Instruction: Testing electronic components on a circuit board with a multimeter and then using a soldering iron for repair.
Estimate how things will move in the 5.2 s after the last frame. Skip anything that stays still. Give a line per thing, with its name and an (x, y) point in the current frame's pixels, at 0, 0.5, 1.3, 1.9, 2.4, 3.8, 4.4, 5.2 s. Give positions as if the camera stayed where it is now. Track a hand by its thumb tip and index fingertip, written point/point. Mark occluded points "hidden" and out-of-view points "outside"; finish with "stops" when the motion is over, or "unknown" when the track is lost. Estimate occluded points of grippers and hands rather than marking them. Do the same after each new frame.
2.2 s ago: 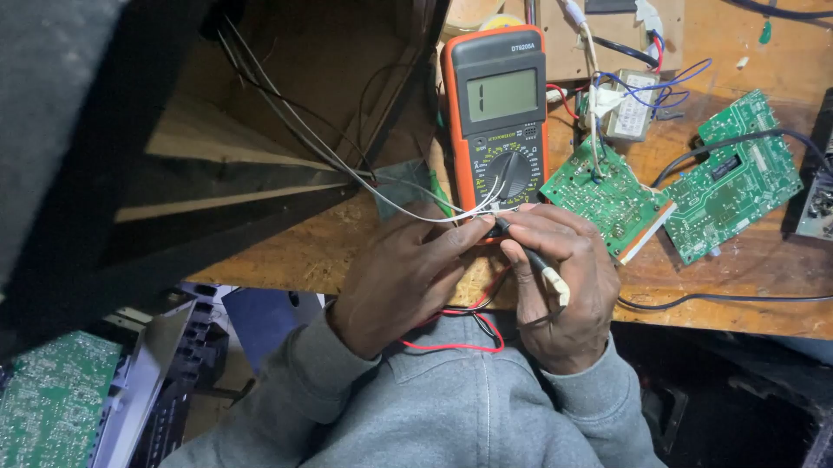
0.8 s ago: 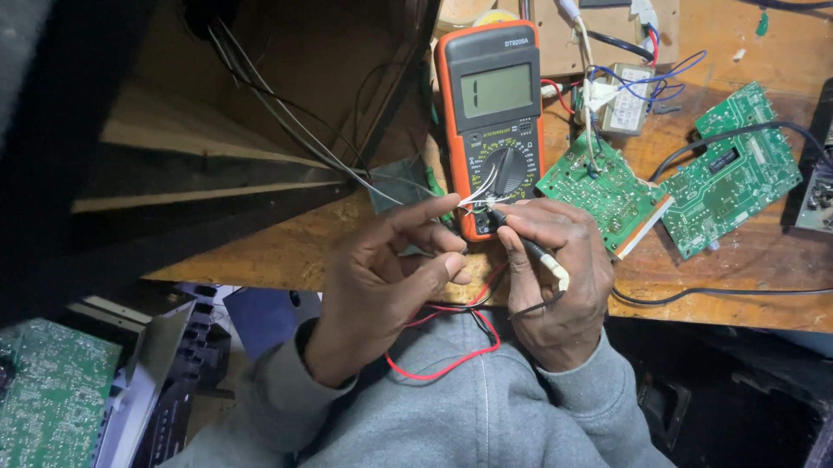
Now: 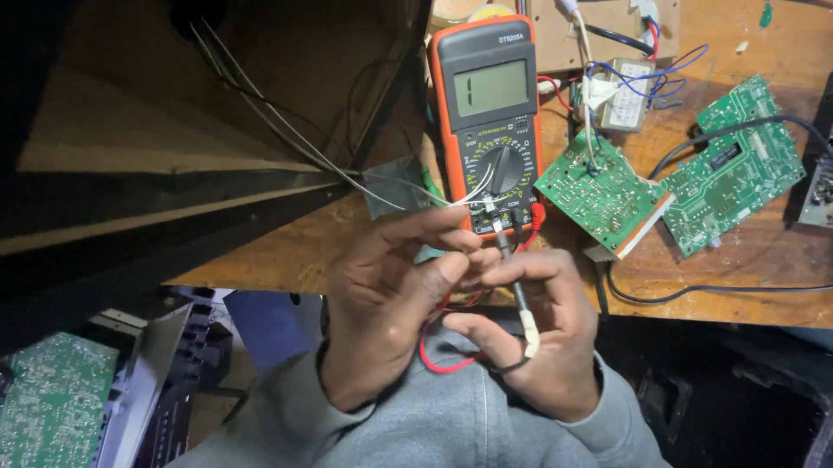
black multimeter probe: (517, 289) (565, 274) (586, 241) (540, 258) (527, 273) (595, 264) (528, 256) (534, 247)
red multimeter probe: (479, 260) (517, 275) (526, 261) (499, 264) (495, 259) (464, 280) stops
grey-white ribbon cable with split ends: (364, 190) (351, 180) (354, 203) (346, 208) (343, 204) (346, 206) (355, 208) (356, 207)
left hand: (457, 261)/(460, 215) (472, 197)/(495, 160) (497, 258)/(501, 237) (484, 270)/(446, 304) (464, 241)/(468, 223) (461, 252)/(448, 259) (471, 246)/(462, 250) (469, 244)/(457, 247)
right hand: (454, 322)/(497, 277) (502, 301)/(548, 270) (546, 231)/(537, 219) (504, 250)/(499, 249) (484, 260)/(485, 266) (565, 246)/(553, 183) (505, 241)/(500, 206) (514, 233)/(510, 218)

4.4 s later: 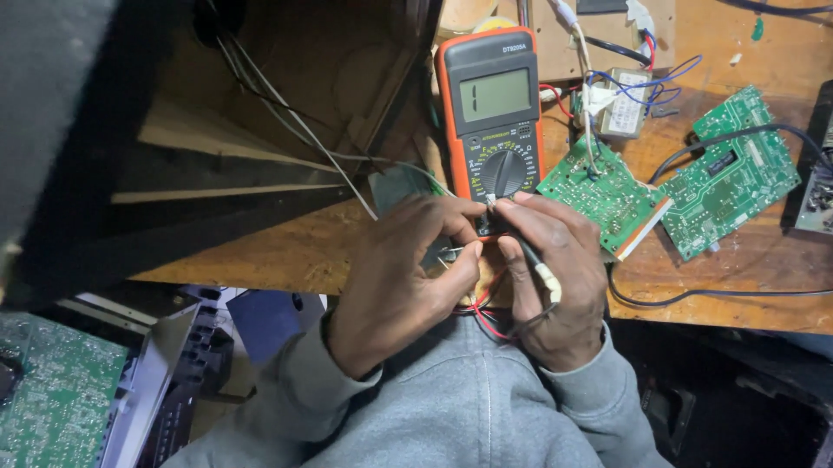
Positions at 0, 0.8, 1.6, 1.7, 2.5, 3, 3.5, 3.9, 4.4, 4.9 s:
red multimeter probe: (475, 276) (471, 277) (471, 276) (471, 276) (470, 277) (477, 263) (475, 258) (473, 256) (480, 268) (478, 268)
grey-white ribbon cable with split ends: (364, 205) (365, 205) (364, 205) (365, 203) (363, 205) (365, 204) (354, 194) (348, 184) (379, 182) (381, 179)
left hand: (475, 243)/(467, 247) (473, 241)/(461, 244) (472, 241)/(461, 244) (473, 240)/(461, 243) (471, 242)/(462, 242) (472, 238)/(463, 240) (453, 229)/(444, 241) (445, 239)/(438, 241) (475, 245)/(463, 248) (470, 242)/(463, 247)
right hand: (508, 238)/(503, 205) (516, 231)/(512, 217) (518, 226)/(517, 215) (519, 225)/(519, 214) (512, 225)/(509, 217) (513, 221)/(507, 215) stops

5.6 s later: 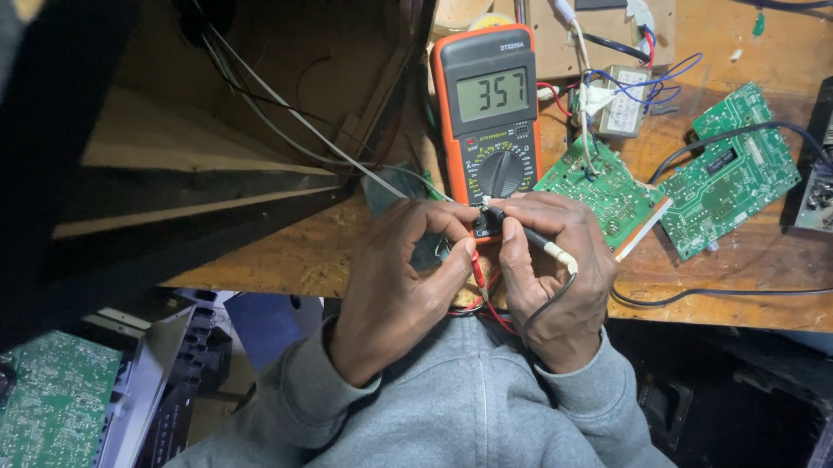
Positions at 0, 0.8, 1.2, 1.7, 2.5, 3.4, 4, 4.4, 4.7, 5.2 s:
black multimeter probe: (535, 239) (538, 238) (538, 238) (540, 240) (548, 283) (598, 282) (593, 287) (583, 282) (577, 284) (575, 281)
red multimeter probe: (478, 270) (480, 270) (480, 270) (483, 271) (534, 255) (580, 266) (582, 276) (570, 274) (560, 273) (561, 271)
grey-white ribbon cable with split ends: (377, 181) (379, 180) (380, 179) (383, 181) (402, 181) (427, 194) (427, 193) (420, 196) (416, 208) (408, 214)
left hand: (469, 244)/(462, 247) (472, 242)/(465, 248) (473, 242)/(467, 248) (475, 242)/(468, 248) (530, 281)/(526, 263) (489, 265)/(501, 238) (503, 252)/(503, 258) (503, 267)/(504, 271) (500, 284)/(511, 271) (511, 290)/(505, 275)
right hand: (513, 221)/(508, 211) (513, 219)/(511, 210) (513, 219)/(511, 210) (515, 220)/(512, 211) (522, 273)/(531, 237) (539, 255)/(541, 254) (547, 284)/(541, 279) (537, 276)/(528, 276) (525, 272)/(517, 276) (527, 265)/(512, 266)

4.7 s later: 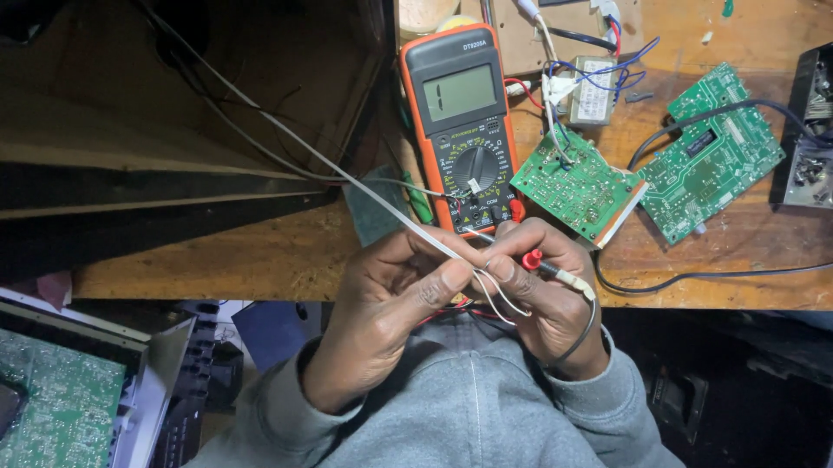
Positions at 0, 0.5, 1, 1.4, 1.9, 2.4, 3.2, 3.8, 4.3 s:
black multimeter probe: (548, 269) (550, 268) (567, 289) (560, 280) (546, 313) (527, 317) (491, 282) (473, 280) (475, 286)
red multimeter probe: (531, 260) (535, 259) (568, 308) (552, 284) (547, 340) (521, 342) (533, 233) (507, 231) (511, 235)
grey-white ribbon cable with split ends: (384, 204) (379, 211) (381, 222) (374, 228) (353, 244) (350, 253) (334, 245) (325, 236) (325, 236)
left hand: (465, 271)/(477, 259) (477, 278)/(473, 264) (477, 278)/(464, 270) (486, 284)/(485, 277) (478, 265)/(482, 260) (474, 263)/(471, 269) (447, 242)/(446, 250) (437, 238)/(437, 244) (439, 244)/(438, 249)
right hand: (496, 261)/(490, 266) (500, 255)/(489, 258) (515, 287)/(517, 277) (503, 270)/(509, 270) (515, 328)/(499, 314) (493, 331)/(475, 318) (534, 229)/(526, 198) (487, 216)/(504, 188) (488, 226)/(495, 195)

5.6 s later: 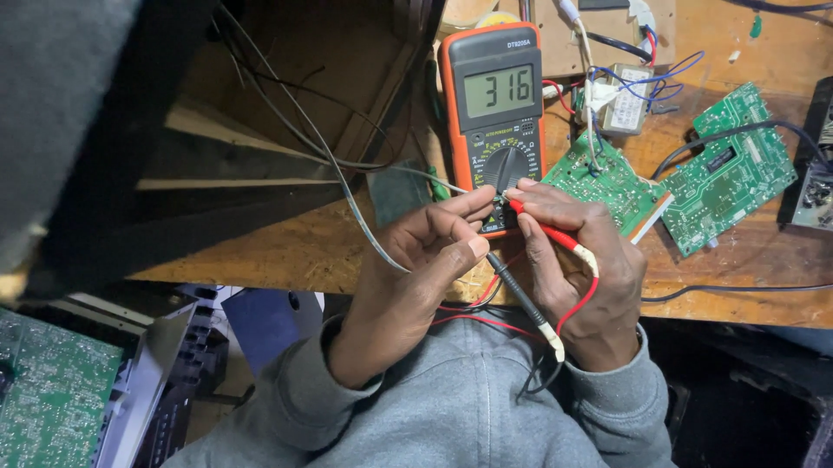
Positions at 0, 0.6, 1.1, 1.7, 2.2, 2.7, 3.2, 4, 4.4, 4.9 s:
black multimeter probe: (517, 291) (518, 292) (519, 291) (519, 255) (558, 292) (548, 283) (574, 242) (524, 268) (513, 267) (512, 268)
red multimeter probe: (553, 233) (555, 232) (555, 232) (576, 255) (562, 279) (560, 270) (602, 255) (560, 296) (564, 277) (562, 235)
left hand: (485, 246)/(482, 249) (484, 246)/(484, 249) (487, 246)/(484, 249) (474, 233)/(474, 238) (477, 237)/(478, 238) (509, 267)/(495, 260) (511, 271)/(491, 275) (510, 267)/(502, 261) (498, 251)/(489, 256) (493, 251)/(483, 254)
right hand: (525, 217)/(527, 206) (526, 217)/(529, 206) (526, 217)/(529, 203) (524, 258)/(528, 224) (490, 277)/(498, 266) (527, 271)/(521, 263) (579, 255)/(570, 240) (521, 278)/(521, 276) (533, 271)/(526, 239) (539, 229)/(540, 201)

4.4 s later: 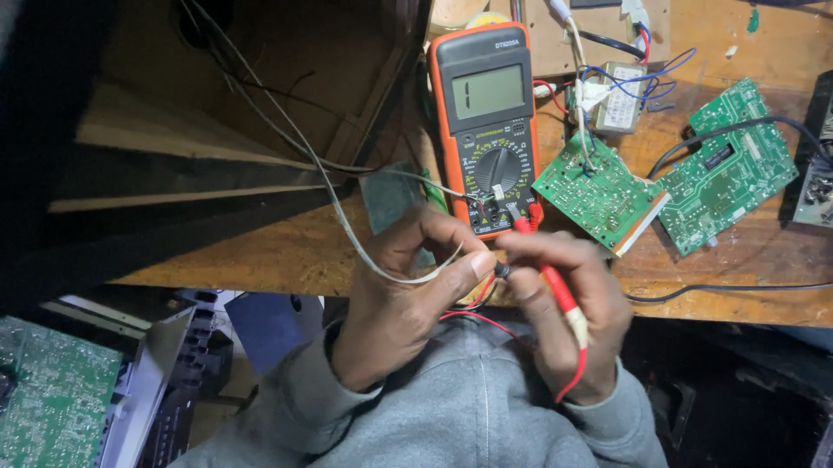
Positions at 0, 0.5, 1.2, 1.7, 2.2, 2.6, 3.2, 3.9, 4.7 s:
black multimeter probe: (501, 270) (500, 270) (496, 267) (495, 268) (494, 265) (494, 264) (522, 258) (744, 168) (773, 167)
red multimeter probe: (553, 279) (550, 237) (542, 227) (539, 226) (539, 226) (539, 225) (565, 273) (758, 159) (761, 161)
grey-white ribbon cable with split ends: (358, 246) (362, 239) (361, 238) (360, 237) (361, 235) (359, 236) (357, 232) (360, 238) (396, 225)
left hand: (486, 254)/(477, 259) (482, 254)/(472, 257) (481, 253)/(473, 259) (481, 252)/(473, 258) (481, 253)/(474, 256) (479, 253)/(475, 256) (485, 245)/(483, 251) (455, 276)/(458, 243) (475, 251)/(521, 229)
right hand: (521, 274)/(516, 242) (528, 231)/(529, 202) (522, 218)/(522, 202) (518, 215)/(517, 201) (518, 212)/(514, 201) (517, 211)/(516, 199) (529, 263)/(522, 222) (790, 191)/(792, 112) (511, 273)/(518, 273)

